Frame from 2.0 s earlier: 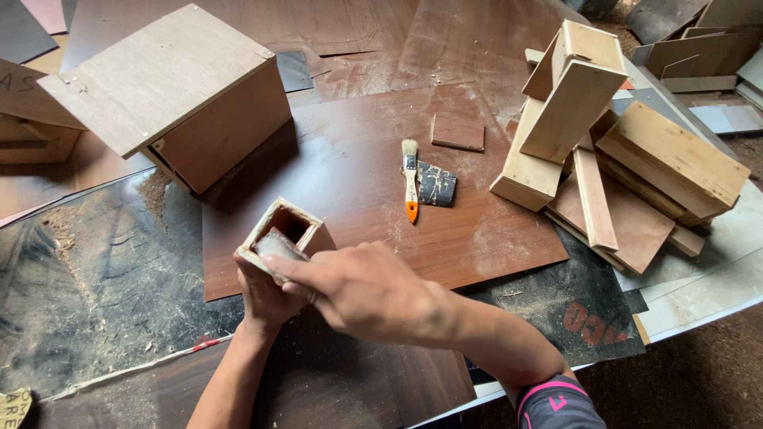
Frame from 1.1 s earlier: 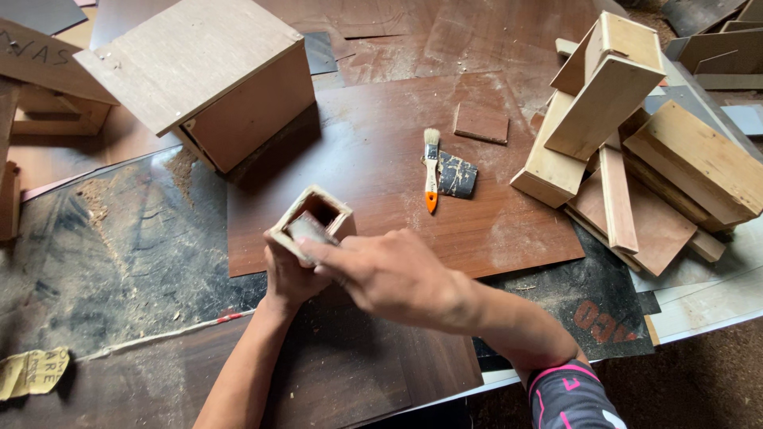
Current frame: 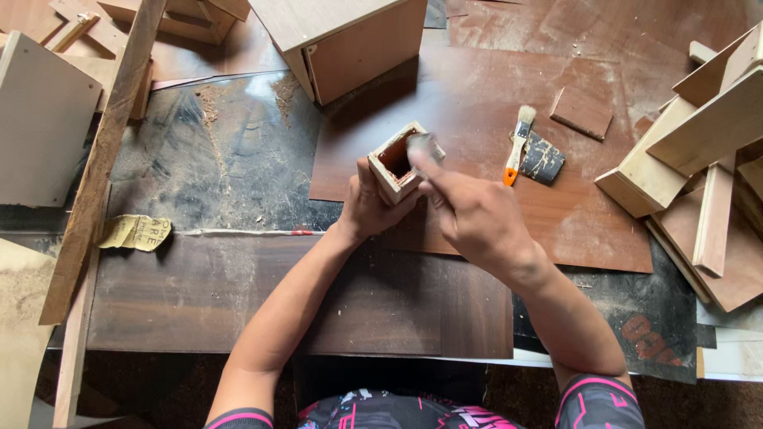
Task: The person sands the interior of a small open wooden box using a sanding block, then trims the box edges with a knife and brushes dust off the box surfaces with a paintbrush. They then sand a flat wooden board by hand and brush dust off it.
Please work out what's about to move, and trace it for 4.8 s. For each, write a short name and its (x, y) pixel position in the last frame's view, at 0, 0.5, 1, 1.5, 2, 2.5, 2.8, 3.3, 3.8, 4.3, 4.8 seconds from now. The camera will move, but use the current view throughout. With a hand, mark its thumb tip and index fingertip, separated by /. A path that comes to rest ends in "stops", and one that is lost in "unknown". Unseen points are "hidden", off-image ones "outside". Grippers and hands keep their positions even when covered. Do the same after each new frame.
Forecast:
small open wooden box: (402, 164) (402, 161) (407, 163) (404, 160) (401, 162) (400, 159) (400, 160) (402, 160) (404, 167) (396, 172) (391, 184)
small grey sanding block: (423, 149) (420, 149) (399, 170) (397, 169) (411, 154) (427, 141) (421, 143) (428, 137) (398, 169) (424, 154) (403, 178)
left hand: (420, 193)/(359, 162) (422, 191)/(357, 159) (424, 196)/(363, 160) (420, 192)/(352, 156) (424, 193)/(366, 157) (423, 188)/(357, 151) (416, 191)/(355, 158) (416, 187)/(376, 147) (415, 195)/(386, 156) (388, 190)/(386, 134) (367, 186)/(392, 160)
right hand: (432, 188)/(414, 152) (427, 185)/(419, 160) (411, 205)/(391, 182) (401, 202)/(390, 167) (426, 189)/(408, 154) (432, 174)/(422, 149) (429, 178)/(417, 150) (430, 175)/(422, 148) (414, 201)/(395, 181) (435, 191)/(412, 165) (413, 211)/(392, 183)

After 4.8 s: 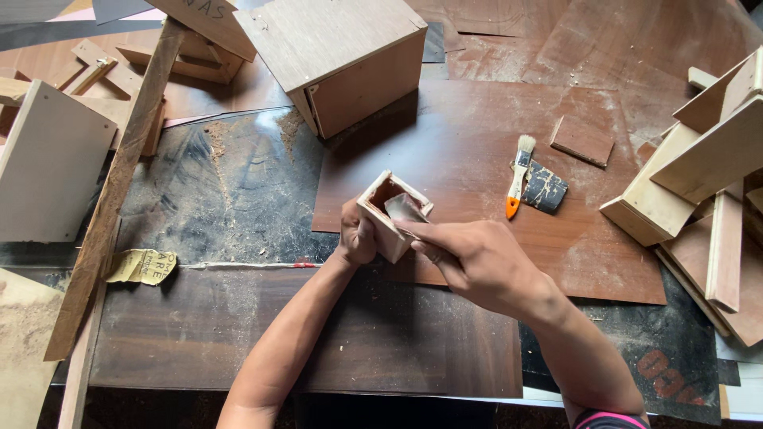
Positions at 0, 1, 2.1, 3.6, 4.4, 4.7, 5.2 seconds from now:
small grey sanding block: (404, 211) (393, 202) (399, 200) (409, 193) (401, 210) (405, 199) (411, 191)
left hand: (370, 217)/(395, 190) (414, 249)/(371, 172) (411, 231)/(404, 198) (406, 242)/(387, 190) (409, 239)/(378, 196) (398, 232)/(357, 184) (359, 226)/(383, 185)
right hand: (414, 244)/(393, 217) (415, 226)/(400, 216) (421, 227)/(396, 211) (417, 226)/(405, 209) (417, 247)/(397, 215) (423, 235)/(401, 204) (422, 227)/(401, 201)

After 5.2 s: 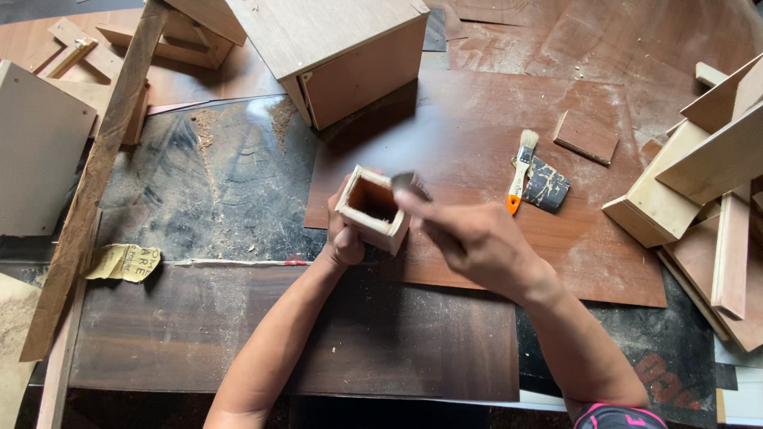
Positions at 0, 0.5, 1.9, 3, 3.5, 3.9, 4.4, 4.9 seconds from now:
small open wooden box: (376, 210) (368, 183) (373, 213) (386, 207) (387, 207) (383, 215) (386, 208) (397, 187)
small grey sanding block: (409, 187) (418, 177) (393, 191) (412, 166) (405, 162) (400, 172) (399, 174) (377, 195)
left hand: (353, 223)/(380, 179) (328, 171)/(364, 158) (400, 230)/(354, 193) (407, 225)/(364, 191) (407, 226)/(364, 191) (409, 226)/(366, 193) (414, 223)/(370, 190) (415, 222)/(369, 183)
right hand: (420, 226)/(398, 198) (429, 210)/(407, 182) (398, 221)/(403, 188) (407, 199)/(395, 172) (408, 198)/(396, 173) (410, 203)/(388, 181) (409, 200)/(390, 187) (401, 211)/(385, 188)

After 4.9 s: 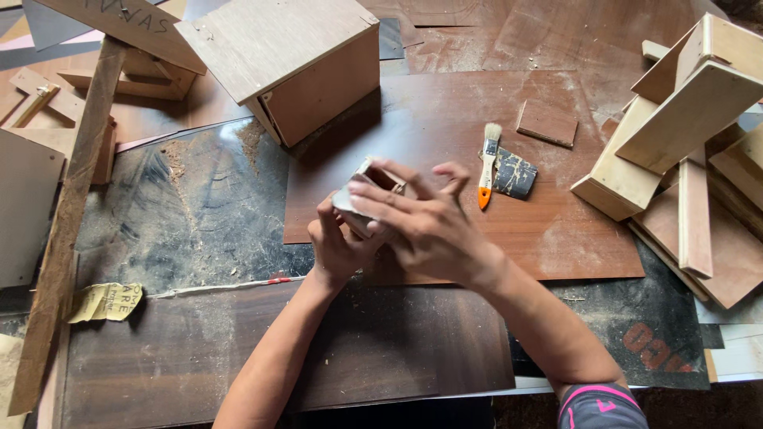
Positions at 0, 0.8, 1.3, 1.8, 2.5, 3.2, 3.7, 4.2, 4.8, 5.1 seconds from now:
small open wooden box: (372, 193) (364, 191) (370, 192) (368, 188) (359, 187) (362, 181) (365, 176) (370, 176) (375, 173) (378, 175)
small grey sanding block: (352, 203) (372, 186) (399, 163) (401, 157) (382, 160) (362, 184) (363, 181) (381, 161) (385, 168) (409, 149)
left hand: (395, 225)/(343, 192) (391, 216)/(344, 185) (391, 213)/(344, 183) (391, 210)/(342, 179) (389, 211)/(342, 182) (377, 207)/(340, 183) (374, 200)/(340, 177) (398, 204)/(350, 171) stops
right hand: (378, 215)/(358, 195) (392, 202)/(371, 187) (407, 184)/(389, 172) (410, 181)/(392, 167) (394, 183)/(381, 167) (374, 220)/(352, 204) (368, 219)/(355, 200) (386, 191)/(373, 175) (400, 187)/(381, 182) (404, 168)/(389, 165)

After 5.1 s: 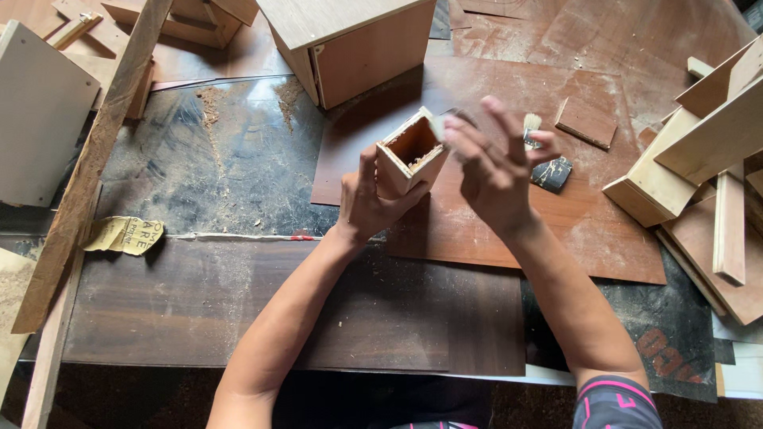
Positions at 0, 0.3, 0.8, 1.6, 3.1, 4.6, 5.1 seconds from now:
small grey sanding block: (451, 125) (457, 125) (417, 150) (401, 171) (421, 145) (416, 153) (434, 135)
left hand: (425, 185)/(387, 141) (424, 186)/(386, 144) (423, 192)/(384, 144) (416, 183)/(367, 145) (422, 190)/(384, 145) stops
right hand: (441, 145)/(428, 138) (446, 145)/(432, 135) (431, 160)/(414, 156) (428, 174)/(406, 175) (439, 153)/(422, 150) (439, 162)/(423, 155) (448, 152)/(425, 145)

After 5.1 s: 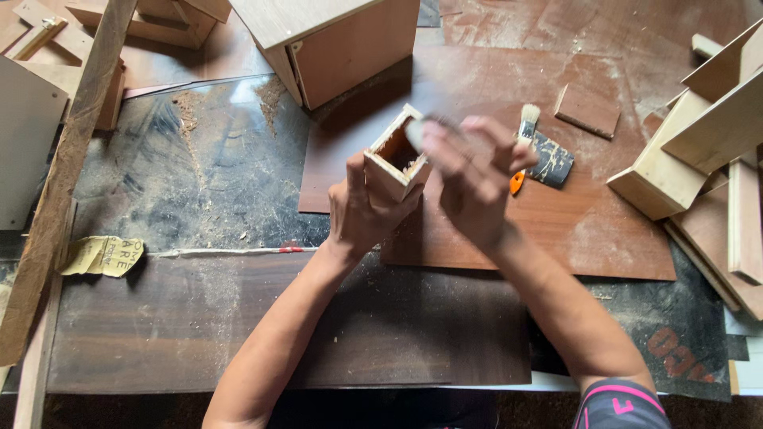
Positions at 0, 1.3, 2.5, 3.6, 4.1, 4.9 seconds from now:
small open wooden box: (399, 153) (380, 173) (381, 177) (378, 182) stops
small grey sanding block: (427, 132) (397, 153) (402, 149) (393, 168) (397, 159) (397, 161)
left hand: (418, 188)/(372, 149) (405, 210)/(374, 127) (402, 202)/(378, 130) (407, 205)/(378, 136) (401, 208)/(377, 133) (398, 207)/(379, 134)
right hand: (442, 150)/(417, 144) (407, 168)/(395, 167) (416, 181)/(394, 178) (411, 183)/(393, 183) (411, 191)/(393, 184) (412, 183)/(392, 181)

